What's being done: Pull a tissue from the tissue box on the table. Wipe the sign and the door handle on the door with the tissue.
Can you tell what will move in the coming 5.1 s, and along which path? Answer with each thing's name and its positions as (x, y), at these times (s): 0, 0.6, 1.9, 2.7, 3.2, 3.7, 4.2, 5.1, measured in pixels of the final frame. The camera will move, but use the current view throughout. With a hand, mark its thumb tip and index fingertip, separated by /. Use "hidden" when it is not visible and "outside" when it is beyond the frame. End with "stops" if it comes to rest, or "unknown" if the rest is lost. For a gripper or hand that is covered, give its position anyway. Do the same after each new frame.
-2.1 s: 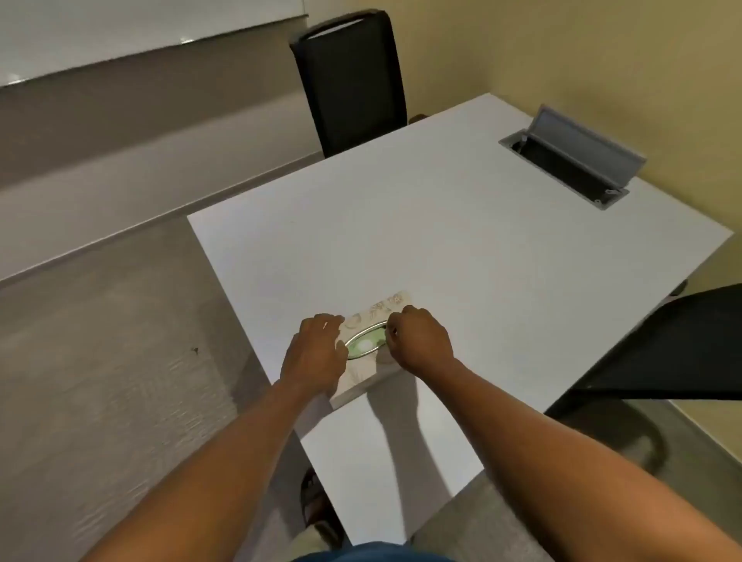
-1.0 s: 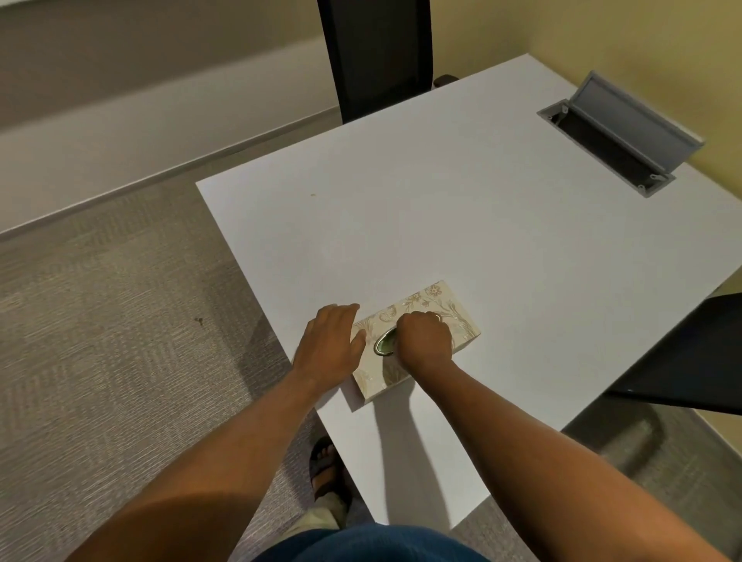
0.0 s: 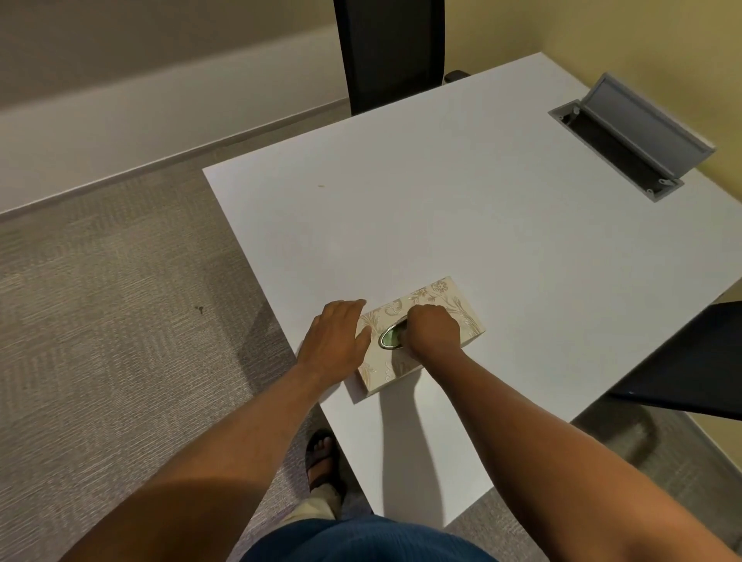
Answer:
white tissue: hidden hidden (446, 327) (629, 496) outside outside hidden hidden
left hand: (366, 327)/(359, 299) (369, 323)/(362, 293) (411, 351)/(406, 316) (628, 477)/(607, 467) outside outside unknown
right hand: (414, 330)/(415, 327) (416, 324)/(428, 330) (473, 316)/(471, 327) (668, 506)/(667, 510) outside unknown

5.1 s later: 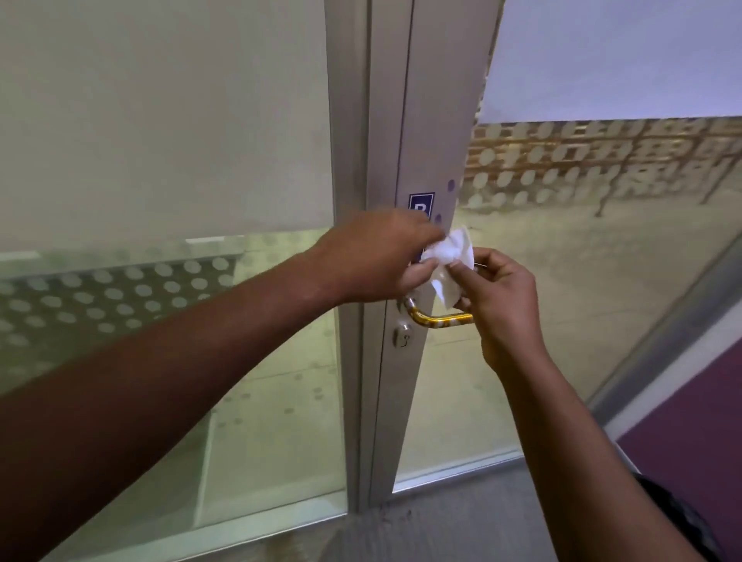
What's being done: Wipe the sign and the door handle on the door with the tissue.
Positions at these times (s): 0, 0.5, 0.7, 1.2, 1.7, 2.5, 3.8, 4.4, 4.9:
white tissue: (450, 260) (459, 210) (457, 197) (446, 183) (443, 195) (443, 197) (442, 203) (436, 224) (447, 182)
left hand: (441, 257)/(445, 237) (416, 171)/(438, 123) (404, 193)/(435, 112) (397, 213)/(440, 134) (399, 210)/(438, 133) stops
right hand: (448, 262)/(448, 256) (468, 212)/(463, 207) (471, 203)/(465, 188) (453, 196)/(455, 178) (441, 208)/(445, 191) (440, 204)/(447, 192) (437, 215)/(443, 203) (437, 226)/(441, 216) (448, 183)/(457, 174)

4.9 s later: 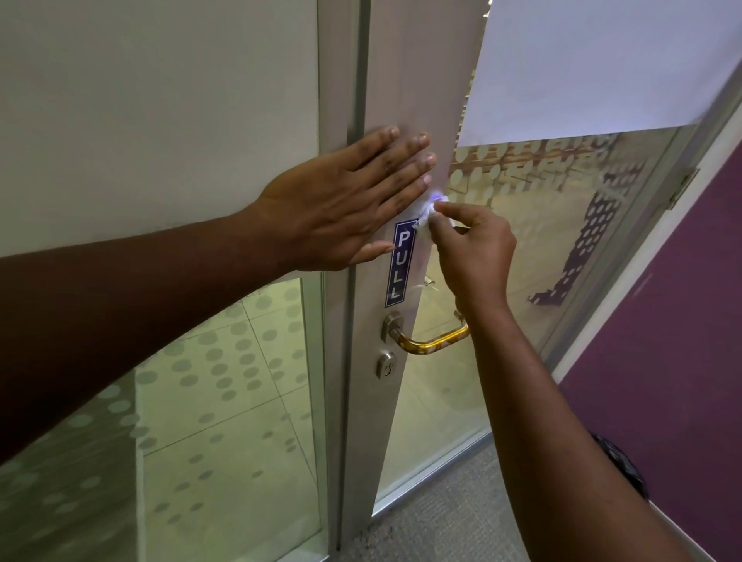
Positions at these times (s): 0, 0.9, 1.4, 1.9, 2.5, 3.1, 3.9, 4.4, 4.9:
white tissue: (431, 207) (431, 207) (423, 257) (419, 259) (422, 247) (413, 238) (431, 269) (460, 313) (461, 325)
right hand: (435, 209)/(439, 198) (434, 221)/(435, 207) (429, 268)/(428, 251) (421, 266)/(422, 254) (428, 258)/(424, 242) (420, 246)/(419, 230) (443, 277)/(437, 266) (456, 312)/(455, 308) (469, 327)/(457, 324)

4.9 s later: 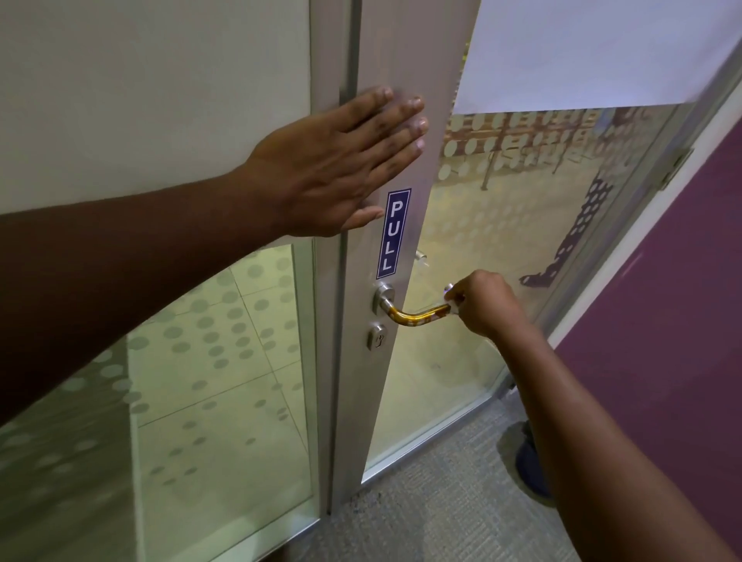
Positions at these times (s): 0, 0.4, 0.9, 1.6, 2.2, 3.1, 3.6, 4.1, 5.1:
white tissue: (451, 298) (455, 273) (455, 297) (460, 304) (448, 303) (387, 303) (403, 315) (391, 304) (426, 320)
right hand: (458, 300)/(447, 297) (467, 270)/(457, 262) (461, 295)/(451, 293) (450, 317)/(452, 302) (451, 306)/(448, 298) (396, 314)/(393, 311) (422, 320)/(416, 321) (397, 317)/(397, 315) (428, 325)/(424, 312)

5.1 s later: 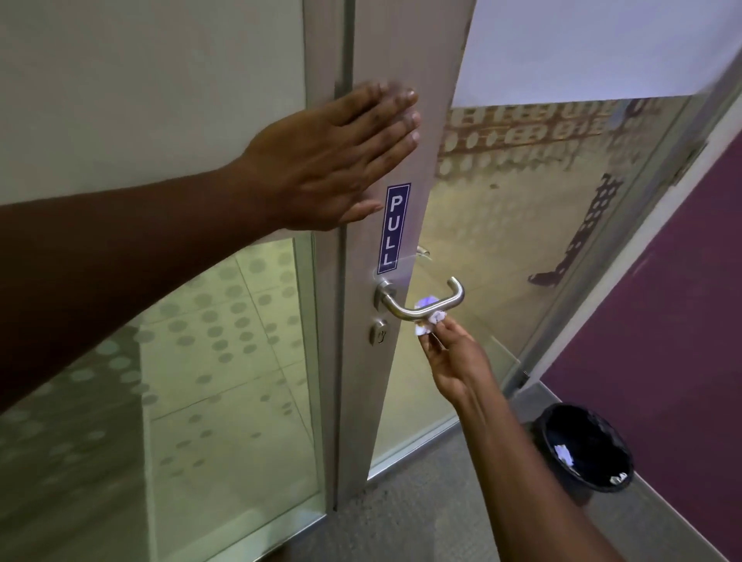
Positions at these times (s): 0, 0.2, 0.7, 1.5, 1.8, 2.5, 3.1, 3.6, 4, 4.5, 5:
white tissue: (428, 315) (408, 324) (393, 327) (424, 327) (469, 293) (457, 297) (448, 300) (446, 290) (458, 296) (453, 296) (413, 311)
right hand: (429, 320)/(425, 308) (409, 327)/(406, 314) (398, 331)/(392, 319) (421, 334)/(422, 321) (472, 309)/(470, 292) (409, 312)/(391, 298) (460, 293)/(438, 295) (461, 308)/(443, 292) (469, 300)/(462, 287) (456, 304)/(449, 295) (413, 329)/(415, 315)

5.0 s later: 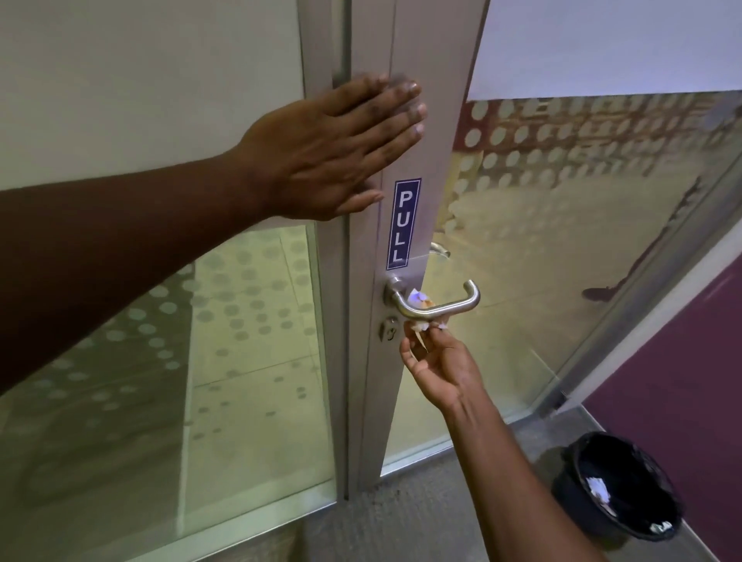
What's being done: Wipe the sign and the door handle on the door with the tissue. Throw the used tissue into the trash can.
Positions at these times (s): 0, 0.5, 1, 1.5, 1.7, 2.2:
white tissue: (422, 311) (443, 329) (477, 354) (578, 398) (627, 409) (718, 429)
left hand: (390, 191)/(426, 111) (406, 207)/(425, 123) (448, 340)/(444, 265) (548, 411)/(531, 351) (587, 419)/(567, 368) (661, 421)/(639, 384)
right hand: (421, 330)/(423, 315) (447, 332)/(439, 325) (477, 366)/(480, 361) (580, 399)/(579, 404) (631, 413)/(623, 410) outside/(730, 426)

